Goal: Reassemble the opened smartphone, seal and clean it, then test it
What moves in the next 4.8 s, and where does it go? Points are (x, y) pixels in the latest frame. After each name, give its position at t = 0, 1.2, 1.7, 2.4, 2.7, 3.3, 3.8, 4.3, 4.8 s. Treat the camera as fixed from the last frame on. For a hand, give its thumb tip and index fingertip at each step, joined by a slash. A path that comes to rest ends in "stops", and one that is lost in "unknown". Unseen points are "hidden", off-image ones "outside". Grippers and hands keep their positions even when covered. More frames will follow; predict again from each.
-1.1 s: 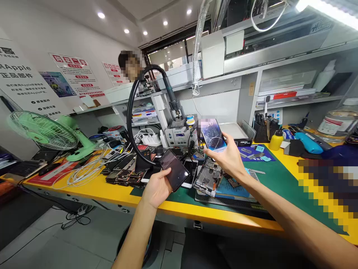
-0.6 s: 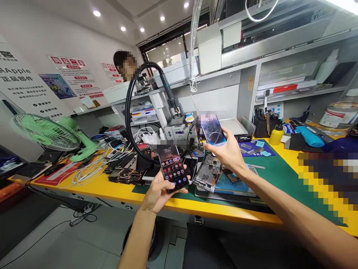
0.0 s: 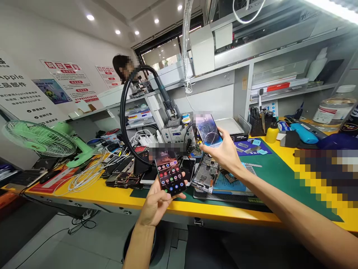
black Android smartphone: (170, 173) (79, 183) (81, 179) (86, 171) (86, 171) (86, 171) hidden hidden hidden
iPhone with purple lock screen: (208, 131) (205, 137) (205, 141) (201, 134) (198, 135) (201, 149) (205, 155) (189, 146) (182, 144)
left hand: (172, 194)/(168, 165) (82, 177)/(82, 179) unknown
right hand: (202, 145)/(215, 127) (196, 149)/(210, 130) (198, 151)/(207, 132) (200, 149)/(210, 127) (197, 152)/(209, 126) (205, 147)/(211, 124) (211, 125)/(215, 141) (259, 126)/(264, 133) (226, 153)/(228, 152)

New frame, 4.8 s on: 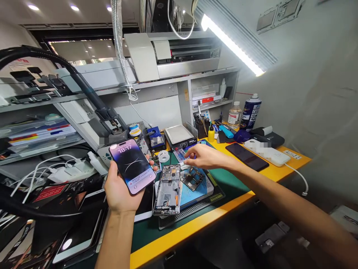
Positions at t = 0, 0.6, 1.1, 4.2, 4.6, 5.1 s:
iPhone with purple lock screen: (133, 166) (134, 166) (136, 166) outside (149, 162) (145, 177)
phone circuit board: (192, 179) (192, 179) (192, 179) (186, 187) (192, 182) (190, 182)
left hand: (114, 161)/(138, 151) (117, 160)/(142, 153) (119, 159)/(143, 152) (89, 251)/(136, 241) (138, 151)/(159, 149) (134, 165)/(153, 163)
right hand: (184, 162)/(185, 160) (166, 168)/(167, 166) (202, 184)/(188, 170) (160, 169)/(156, 161) (197, 191)/(186, 174) (187, 160)/(186, 156)

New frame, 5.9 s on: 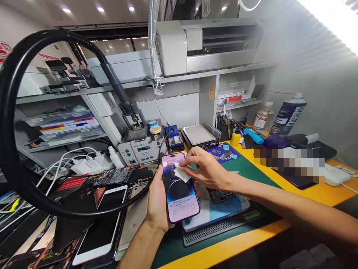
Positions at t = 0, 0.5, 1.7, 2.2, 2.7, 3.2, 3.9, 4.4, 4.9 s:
iPhone with purple lock screen: (180, 188) (180, 192) (173, 186) (176, 186) (179, 189) (180, 192) (178, 192) (177, 191) (173, 183)
white cleaning wipe: (182, 174) (178, 175) (218, 155) (209, 161) (182, 174) (176, 156) (201, 167) stops
left hand: (168, 164)/(184, 160) (168, 168)/(191, 170) (161, 164)/(186, 168) (162, 164)/(187, 169) (166, 166)/(184, 162) (166, 167)/(186, 167) (171, 170)/(187, 172) (168, 170)/(184, 173) (164, 168)/(177, 171)
right hand: (181, 171)/(181, 171) (170, 180)/(173, 174) (213, 146)/(207, 155) (208, 163)/(207, 161) (182, 174)/(182, 175) (176, 158)/(179, 161) (237, 139)/(239, 137) (238, 136)/(241, 134) (290, 107)/(298, 102)

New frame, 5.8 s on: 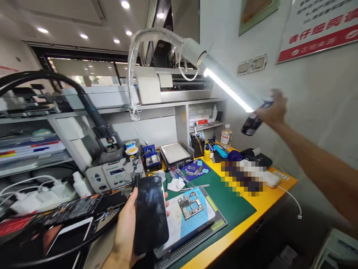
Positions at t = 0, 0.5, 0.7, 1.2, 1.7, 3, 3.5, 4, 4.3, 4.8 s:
iPhone with purple lock screen: (151, 214) (159, 211) (157, 212) (157, 213) (156, 213) (148, 207) (151, 217) (154, 215) (155, 215) (156, 218)
white cleaning wipe: (176, 185) (176, 185) (176, 185) (176, 185) (176, 185) (176, 185) (176, 185) (173, 187) (164, 177) (157, 215)
dark blue spray can: (258, 117) (258, 184) outside outside outside (238, 135) stops
left hand: (144, 190)/(162, 193) (147, 189)/(166, 187) (145, 189)/(167, 190) (144, 191)/(166, 188) (142, 190)/(163, 186) (148, 193)/(158, 194) (146, 194)/(162, 192) (143, 193)/(163, 190) (143, 193)/(163, 189) (145, 193)/(161, 185)

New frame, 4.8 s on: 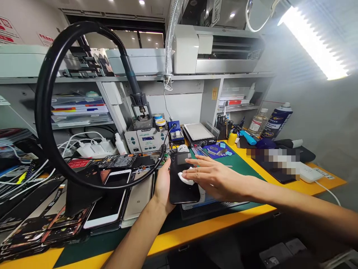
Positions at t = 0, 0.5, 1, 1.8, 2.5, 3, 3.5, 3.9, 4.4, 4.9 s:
iPhone with purple lock screen: (183, 179) (182, 178) (184, 178) (183, 180) (178, 172) (167, 163) (163, 162) (172, 156) (182, 161) (188, 168)
white cleaning wipe: (186, 177) (179, 170) (178, 166) (183, 155) (170, 178) (171, 169) (182, 168) (198, 162) (201, 163) (195, 156)
left hand: (174, 158)/(188, 155) (175, 158)/(190, 156) (176, 157)/(190, 156) (174, 157)/(191, 156) (170, 157)/(184, 157) (153, 152)/(173, 146) (146, 154)/(166, 141) (154, 147)/(173, 133) (166, 146)/(189, 143) (177, 148)/(191, 145)
right hand: (199, 183)/(182, 181) (195, 193)/(176, 177) (192, 190)/(176, 174) (193, 185)/(177, 169) (178, 201)/(165, 176) (174, 208)/(163, 181) (186, 187)/(175, 177) (194, 167)/(197, 154) (196, 163)/(201, 188) (191, 163)/(193, 168)

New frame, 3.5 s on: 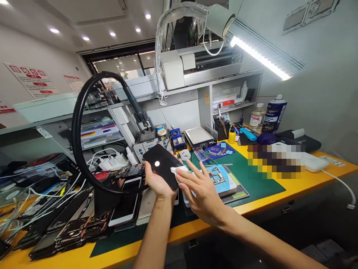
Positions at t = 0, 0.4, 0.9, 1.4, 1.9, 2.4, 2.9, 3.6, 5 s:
iPhone with purple lock screen: (164, 167) (170, 160) (179, 164) (185, 170) (175, 164) (179, 169) (179, 167) (179, 170) (191, 174)
phone circuit board: (216, 176) (216, 176) (216, 176) (216, 176) (216, 176) (216, 176) (214, 187) (194, 156) hidden
white cleaning wipe: (179, 170) (193, 163) (196, 163) (190, 158) (180, 158) (180, 159) (180, 157) (182, 162) (192, 166)
left hand: (149, 162)/(164, 148) (155, 155)/(168, 141) (164, 153)/(184, 148) (174, 154)/(187, 149) (164, 153)/(180, 147) (181, 160)/(184, 154) (181, 156)/(185, 152) (184, 161)/(188, 158) (193, 163)/(195, 159)
right hand: (183, 185)/(174, 178) (188, 168)/(191, 156) (190, 164)/(197, 186) (185, 164)/(190, 169) (177, 166)/(187, 167) (180, 165)/(192, 162) (224, 194)/(214, 190) (199, 160)/(197, 156) (196, 156)/(198, 143)

